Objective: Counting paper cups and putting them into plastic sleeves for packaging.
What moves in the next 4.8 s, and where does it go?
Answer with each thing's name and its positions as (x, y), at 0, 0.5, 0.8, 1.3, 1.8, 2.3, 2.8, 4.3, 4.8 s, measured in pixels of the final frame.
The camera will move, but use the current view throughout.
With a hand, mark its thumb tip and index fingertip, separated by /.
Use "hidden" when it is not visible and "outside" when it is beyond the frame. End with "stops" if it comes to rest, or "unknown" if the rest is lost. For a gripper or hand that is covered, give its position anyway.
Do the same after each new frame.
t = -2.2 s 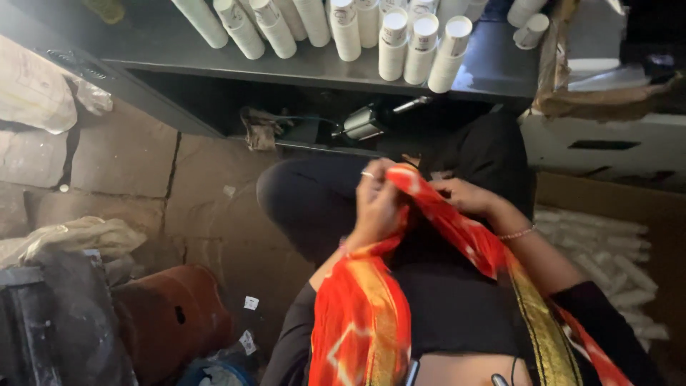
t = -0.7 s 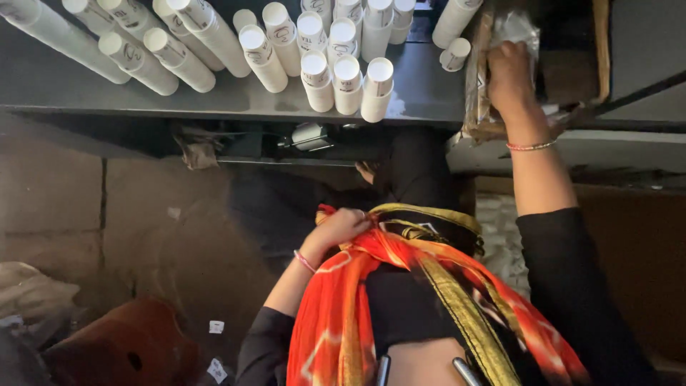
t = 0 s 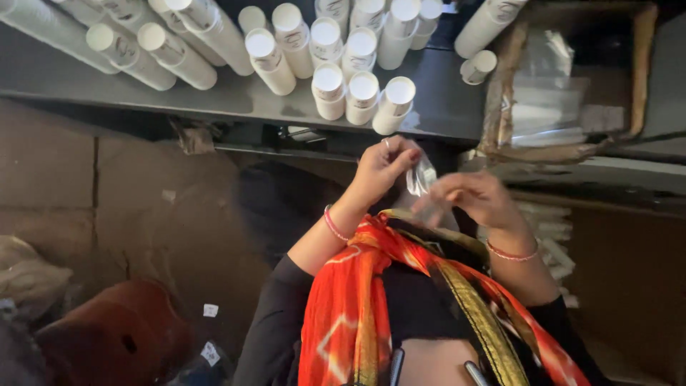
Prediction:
clear plastic sleeve: (422, 184) (423, 195) (420, 190) (417, 126) (408, 190) (419, 229) hidden hidden hidden
stack of white paper cups: (393, 106) (393, 106) (393, 106) (405, 108) (411, 199) (420, 226) hidden hidden hidden
left hand: (416, 158)/(418, 157) (401, 166)/(407, 168) (415, 173)/(408, 172) (381, 119)/(381, 119) (385, 125)/(385, 118) (451, 201)/(448, 182) (396, 176)/(396, 176) (393, 194)/(393, 201) (401, 204)/(401, 209)
right hand: (450, 193)/(446, 190) (433, 159)/(430, 167) (414, 151)/(417, 153) (410, 91)/(404, 79) (405, 130)/(402, 129) (455, 213)/(465, 203) (488, 156)/(497, 139) outside outside

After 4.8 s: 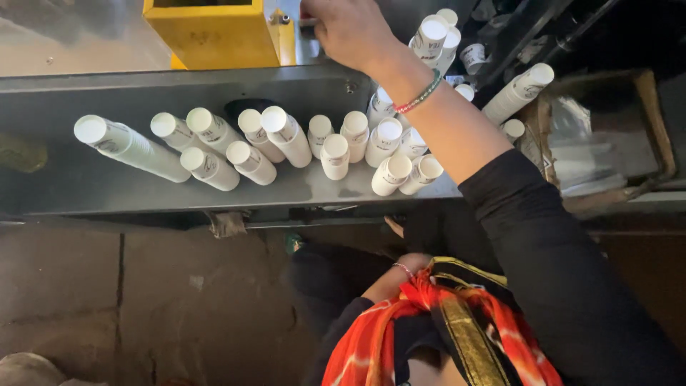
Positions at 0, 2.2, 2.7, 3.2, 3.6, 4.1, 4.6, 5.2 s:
crumpled white paper cups: hidden hidden hidden (317, 15) (317, 51) (317, 250) (341, 255) (337, 299)
left hand: (434, 265)/(435, 269) (309, 173)/(308, 180) (311, 174)/(309, 183) (308, 169)/(307, 171) (304, 172)/(301, 175) (299, 231)/(314, 208) (349, 275)/(344, 226) (341, 288)/(342, 282)

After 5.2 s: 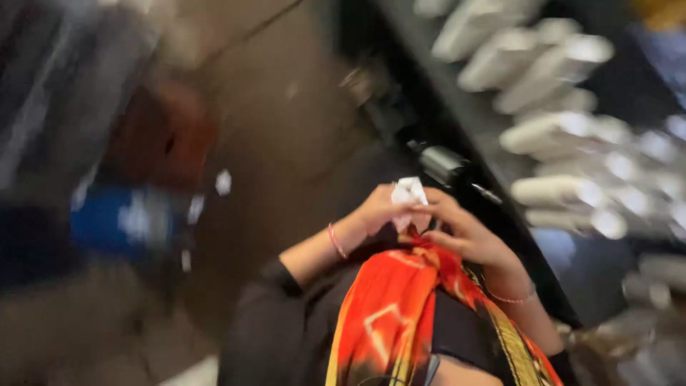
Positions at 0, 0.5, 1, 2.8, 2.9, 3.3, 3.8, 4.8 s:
crumpled white paper cups: (408, 202) (141, 189) hidden hidden hidden hidden hidden hidden
stack of white paper cups: hidden hidden hidden hidden hidden (555, 222) (635, 267) (642, 272)
left hand: (414, 202)/(416, 201) (119, 181)/(140, 187) (278, 145)/(279, 145) (498, 171)/(498, 178) (546, 157)/(550, 165) (535, 157)/(541, 158) (561, 257)/(575, 230) (572, 252)/(558, 256)
right hand: (428, 240)/(416, 205) (452, 232)/(445, 221) (472, 228)/(468, 214) unknown

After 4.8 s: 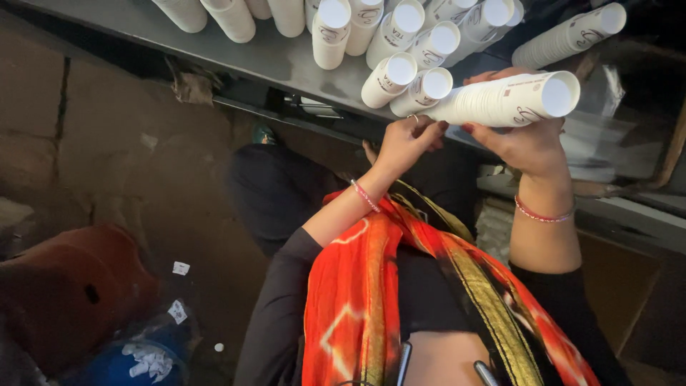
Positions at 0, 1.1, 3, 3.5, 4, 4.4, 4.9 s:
stack of white paper cups: (495, 101) (448, 106) (462, 102) stops
short stack of paper cups: hidden hidden hidden hidden hidden (444, 170) (458, 162)
left hand: (443, 124)/(440, 133) (415, 130)/(410, 129) (392, 157)/(389, 164) (379, 168)/(379, 176) (363, 155)/(388, 155) (435, 161)/(445, 158) (439, 174)/(443, 145)
right hand: (464, 125)/(487, 90) (426, 129)/(446, 105) outside unknown

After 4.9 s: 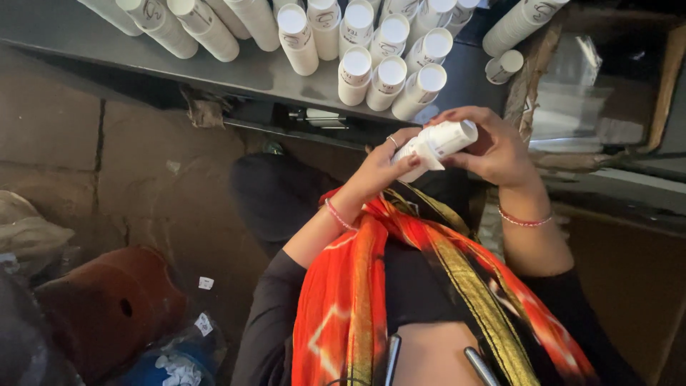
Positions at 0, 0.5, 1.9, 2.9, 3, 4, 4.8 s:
short stack of paper cups: (431, 149) (417, 146) (460, 146) (465, 85) stops
torn white paper cup: (430, 158) (433, 160) (551, 160) (428, 162) (409, 166) hidden hidden
clear plastic sleeve: hidden hidden hidden hidden hidden (549, 67) (445, 169)
left hand: (422, 164)/(425, 135) (412, 157)/(417, 130) (440, 170)/(444, 131) (438, 163)/(433, 154) (420, 171)/(416, 158) (258, 171)/(262, 165) (427, 150)/(436, 133)
right hand: (443, 163)/(449, 117) (449, 103)/(461, 71) (574, 126)/(564, 160) (439, 144)/(442, 147) (422, 147)/(422, 150) (542, 84)/(545, 78) (432, 159)/(438, 152)

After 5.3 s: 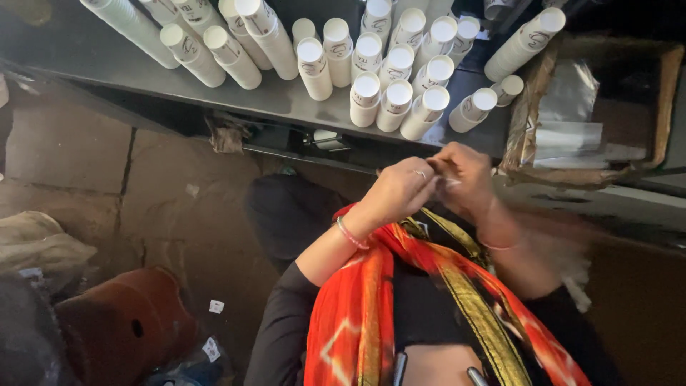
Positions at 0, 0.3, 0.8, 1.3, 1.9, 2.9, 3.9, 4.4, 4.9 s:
stack of white paper cups: (424, 114) (424, 114) (414, 146) (425, 212) (573, 252) hidden hidden hidden hidden
stack of white paper cups: (433, 74) (433, 74) (433, 74) (433, 74) (433, 74) (419, 120) (419, 109) stops
short stack of paper cups: (472, 109) (472, 109) (472, 109) (472, 109) (472, 109) (464, 118) (477, 79) stops
clear plastic sleeve: (450, 191) (451, 145) (428, 128) (420, 202) (572, 252) hidden hidden hidden hidden
clear plastic sleeve: hidden hidden hidden hidden hidden hidden (551, 84) (456, 190) (442, 202)
left hand: (436, 185)/(427, 184) (413, 145)/(417, 141) (393, 143)/(394, 142) (417, 161)/(424, 155) (408, 164)/(412, 159) (396, 123)/(392, 117) (417, 153)/(420, 145) (425, 160)/(427, 160) (429, 176)/(422, 185)
right hand: (429, 163)/(437, 165) (452, 116)/(454, 119) (427, 127)/(428, 125) (435, 164)/(437, 160) (548, 222)/(558, 213) (456, 125)/(467, 113) (549, 107)/(546, 102) (479, 175)/(467, 171) (444, 172)/(445, 173)

